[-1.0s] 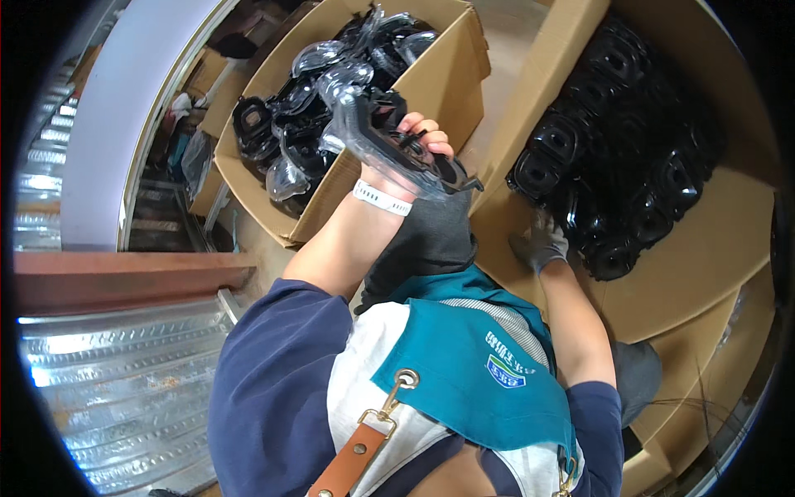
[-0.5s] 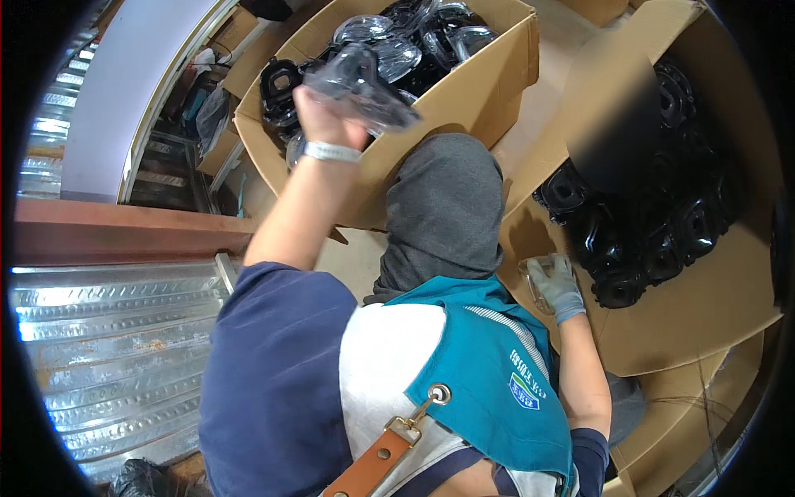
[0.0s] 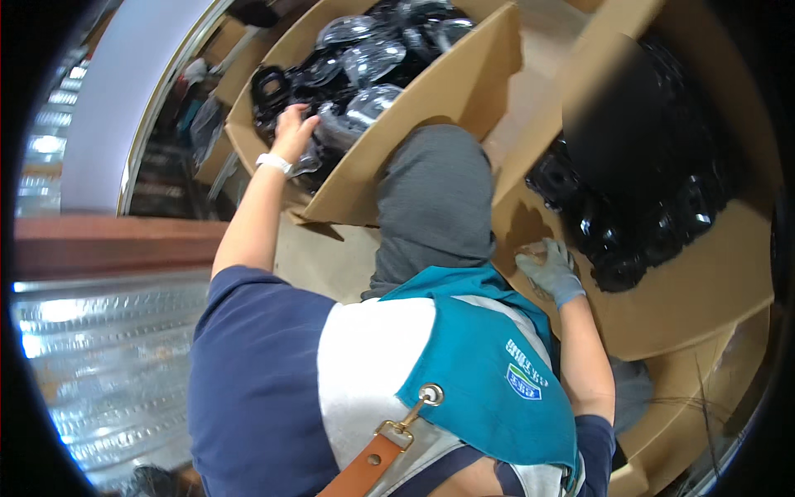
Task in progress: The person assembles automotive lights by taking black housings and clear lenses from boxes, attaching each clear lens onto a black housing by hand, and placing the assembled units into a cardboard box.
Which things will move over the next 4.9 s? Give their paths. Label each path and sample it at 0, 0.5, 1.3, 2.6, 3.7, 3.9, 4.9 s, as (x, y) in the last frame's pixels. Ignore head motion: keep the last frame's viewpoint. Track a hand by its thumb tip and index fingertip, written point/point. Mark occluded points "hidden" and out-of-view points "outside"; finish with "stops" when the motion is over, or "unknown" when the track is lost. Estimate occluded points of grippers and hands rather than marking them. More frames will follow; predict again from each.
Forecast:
clear plastic lens: (538, 268) (704, 304) (696, 294) (647, 258) (656, 245) (654, 240) (635, 223)
black plastic housing: hidden (603, 234) (586, 215) (631, 257) (643, 254) (650, 250) (634, 230)
left hand: (315, 118)/(301, 105) (585, 237)/(579, 224) (579, 235)/(573, 207) (638, 275)/(647, 208) (643, 249)/(642, 231) (633, 228)/(639, 232) (609, 171)/(628, 179)
right hand: (522, 263)/(551, 241) (730, 339)/(723, 275) (725, 328)/(718, 273) (667, 275)/(658, 234) (664, 264)/(668, 240) (633, 243)/(684, 254) (654, 263)/(639, 251)

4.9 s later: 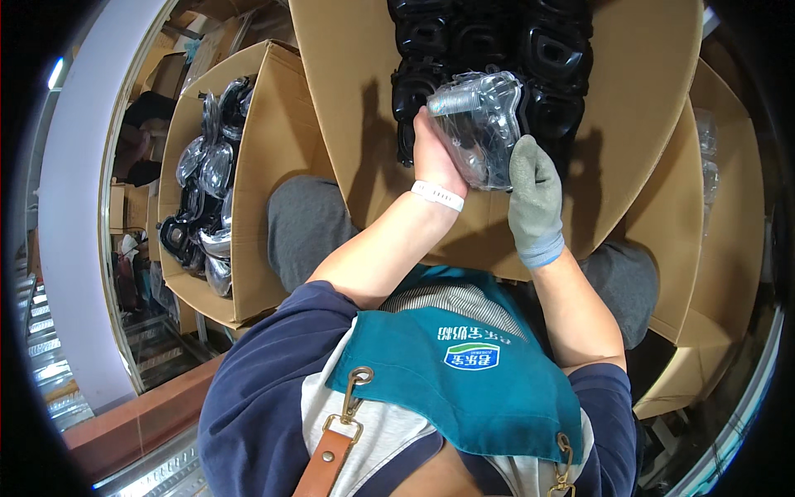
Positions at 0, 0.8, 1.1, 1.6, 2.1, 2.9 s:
clear plastic lens: (479, 128) (498, 142) (503, 150) (512, 163) (494, 161) (514, 151)
black plastic housing: (484, 134) (502, 145) (507, 151) (521, 161) (500, 164) (515, 155)
left hand: (422, 107)/(455, 94) (421, 91)/(464, 102) (434, 106)/(464, 124) (498, 166)/(469, 140) (436, 99)/(466, 111) (488, 153)/(482, 134)
right hand: (519, 148)/(498, 150) (537, 162)/(554, 113) (534, 161)/(552, 119) (563, 154)/(549, 142) (576, 149)/(575, 117) (554, 141)/(544, 116)

